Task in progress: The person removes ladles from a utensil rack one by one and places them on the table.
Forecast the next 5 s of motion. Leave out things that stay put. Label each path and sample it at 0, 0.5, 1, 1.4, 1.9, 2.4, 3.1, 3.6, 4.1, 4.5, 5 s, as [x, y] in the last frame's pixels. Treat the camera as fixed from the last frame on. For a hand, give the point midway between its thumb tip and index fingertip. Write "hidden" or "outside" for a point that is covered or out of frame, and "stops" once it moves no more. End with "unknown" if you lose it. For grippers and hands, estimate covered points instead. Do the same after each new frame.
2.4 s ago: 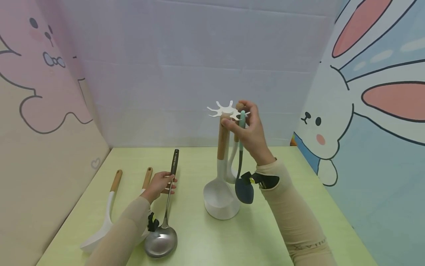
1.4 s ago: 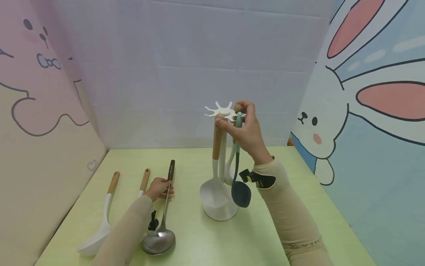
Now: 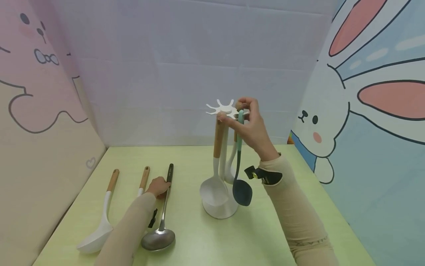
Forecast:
white ladle with wooden handle: [216, 165] [216, 165] [216, 165] [214, 165] [212, 165] [206, 161] [198, 164] [191, 179] [192, 194] [189, 197] [189, 199]
left hand: [167, 187] [166, 171] [204, 148] [217, 150] [216, 151] [211, 149] [200, 151] [193, 159] [193, 171] [192, 176] [191, 178]
right hand: [230, 108] [242, 99] [231, 105] [229, 106] stops

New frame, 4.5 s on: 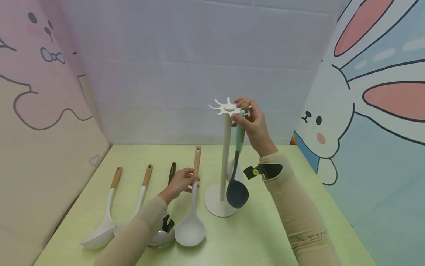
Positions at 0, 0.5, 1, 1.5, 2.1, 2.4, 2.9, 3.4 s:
left hand: [196, 175] [195, 177] [194, 182] [192, 185] [190, 181] [188, 175] [196, 121] [217, 105]
right hand: [234, 111] [233, 110] [234, 110] [234, 110] [233, 107] [239, 108] [240, 143] [229, 154]

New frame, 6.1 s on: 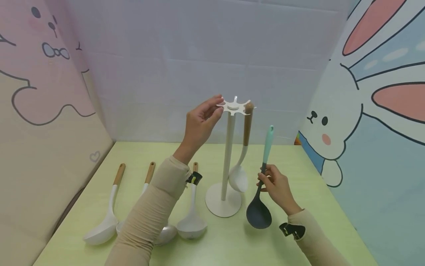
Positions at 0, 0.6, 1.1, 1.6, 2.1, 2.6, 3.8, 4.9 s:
dark ladle with teal handle: [262, 176] [262, 191] [260, 195] [258, 197] [259, 199] [260, 200] [261, 204] [261, 204]
left hand: [221, 106] [221, 104] [222, 105] [222, 106] [223, 106] [223, 105] [226, 107] [229, 111]
right hand: [257, 172] [257, 183] [255, 189] [254, 192] [255, 189] [256, 190] [242, 153] [242, 154]

